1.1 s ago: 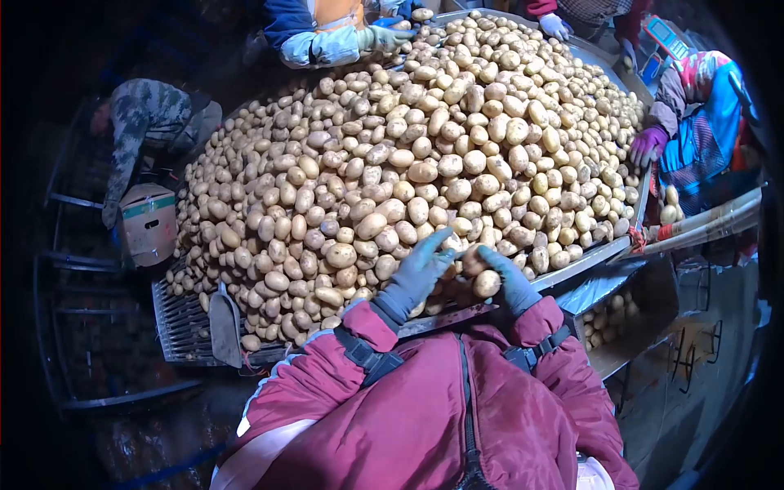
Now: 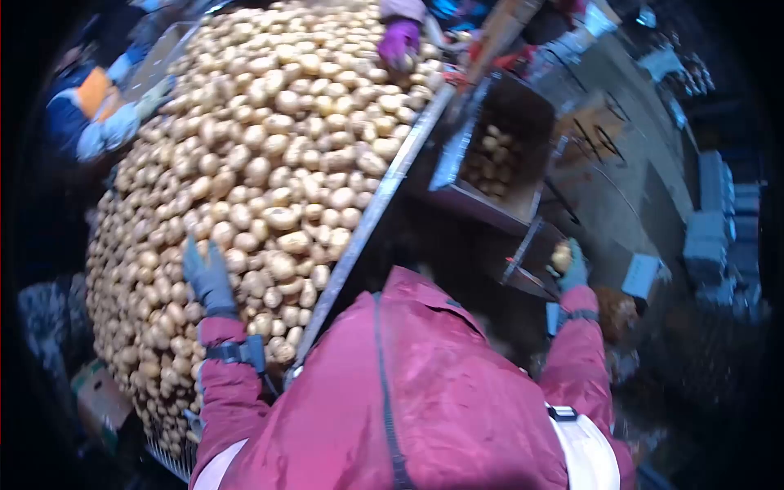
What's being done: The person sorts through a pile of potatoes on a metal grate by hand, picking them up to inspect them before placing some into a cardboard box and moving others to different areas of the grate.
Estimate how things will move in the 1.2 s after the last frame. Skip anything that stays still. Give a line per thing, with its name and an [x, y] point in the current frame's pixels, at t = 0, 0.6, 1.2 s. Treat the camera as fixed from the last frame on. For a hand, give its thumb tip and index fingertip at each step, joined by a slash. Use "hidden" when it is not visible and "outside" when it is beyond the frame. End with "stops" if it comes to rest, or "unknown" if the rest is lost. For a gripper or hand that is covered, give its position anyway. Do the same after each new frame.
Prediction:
left hand: [211, 245]/[190, 234] [217, 246]/[190, 238] [206, 263]/[186, 249]
right hand: [573, 240]/[566, 243] [575, 251]/[573, 253] [332, 193]/[327, 195]

